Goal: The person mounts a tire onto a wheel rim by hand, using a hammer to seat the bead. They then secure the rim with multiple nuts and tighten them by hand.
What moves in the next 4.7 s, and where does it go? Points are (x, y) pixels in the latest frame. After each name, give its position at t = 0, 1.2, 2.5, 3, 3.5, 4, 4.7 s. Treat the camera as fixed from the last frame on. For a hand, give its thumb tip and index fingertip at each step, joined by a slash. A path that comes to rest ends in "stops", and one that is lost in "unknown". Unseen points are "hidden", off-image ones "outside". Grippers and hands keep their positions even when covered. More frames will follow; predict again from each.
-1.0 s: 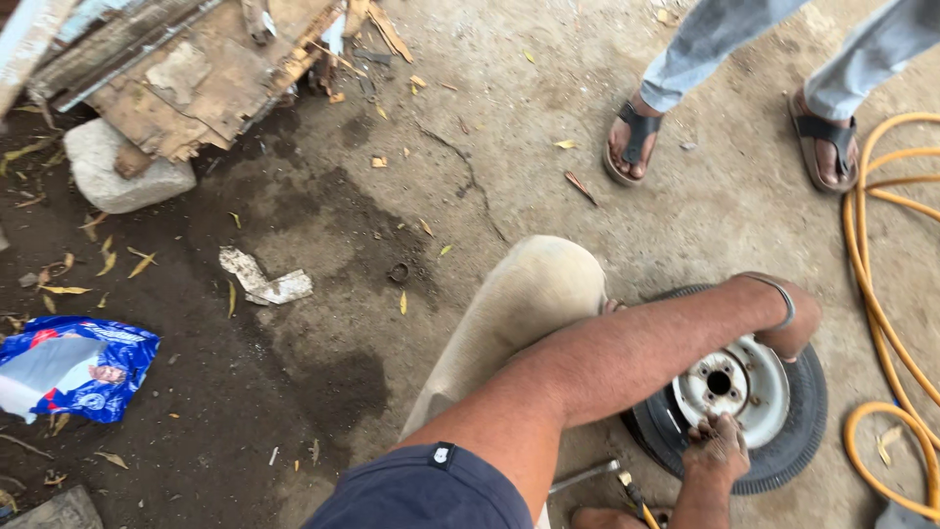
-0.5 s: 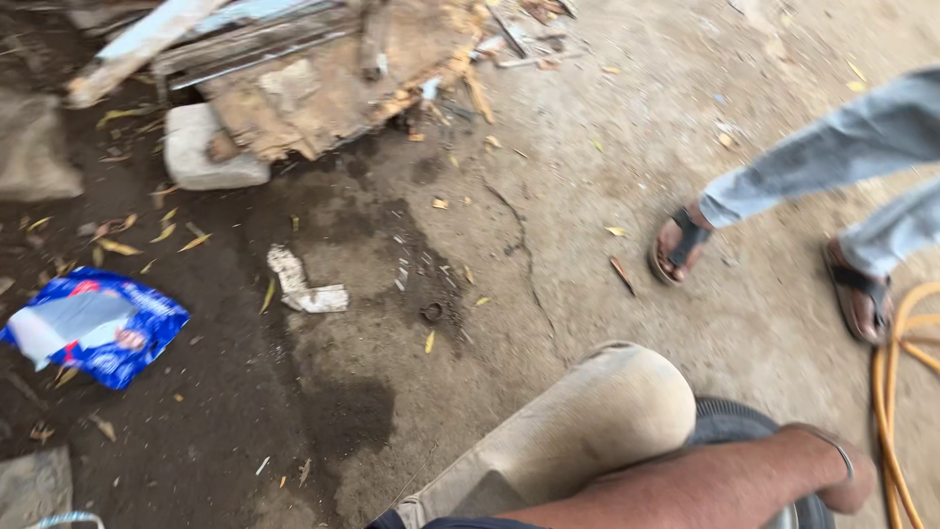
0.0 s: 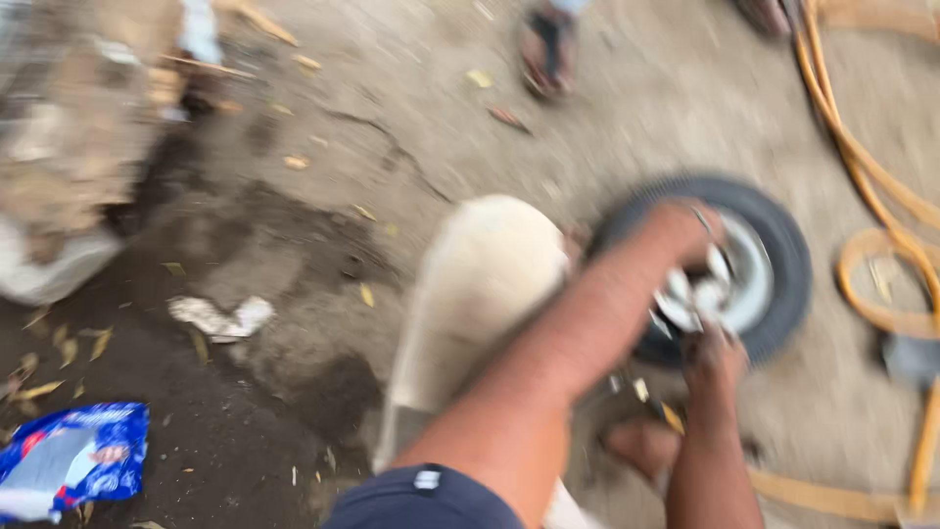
small rusty metal nut: hidden (677, 312) hidden (653, 298) (651, 299) (648, 296) hidden
left hand: (698, 258)/(701, 246) (723, 305)/(676, 296) (714, 309)/(673, 287) (710, 306)/(673, 285) (710, 305)/(671, 285) (705, 304)/(665, 287) (704, 312)/(679, 292)
right hand: (707, 315)/(703, 316) (663, 304)/(668, 305) (640, 290)/(648, 297) (645, 295)/(655, 290) (645, 297)/(654, 295) (641, 293)/(650, 290) (698, 322)/(699, 332)

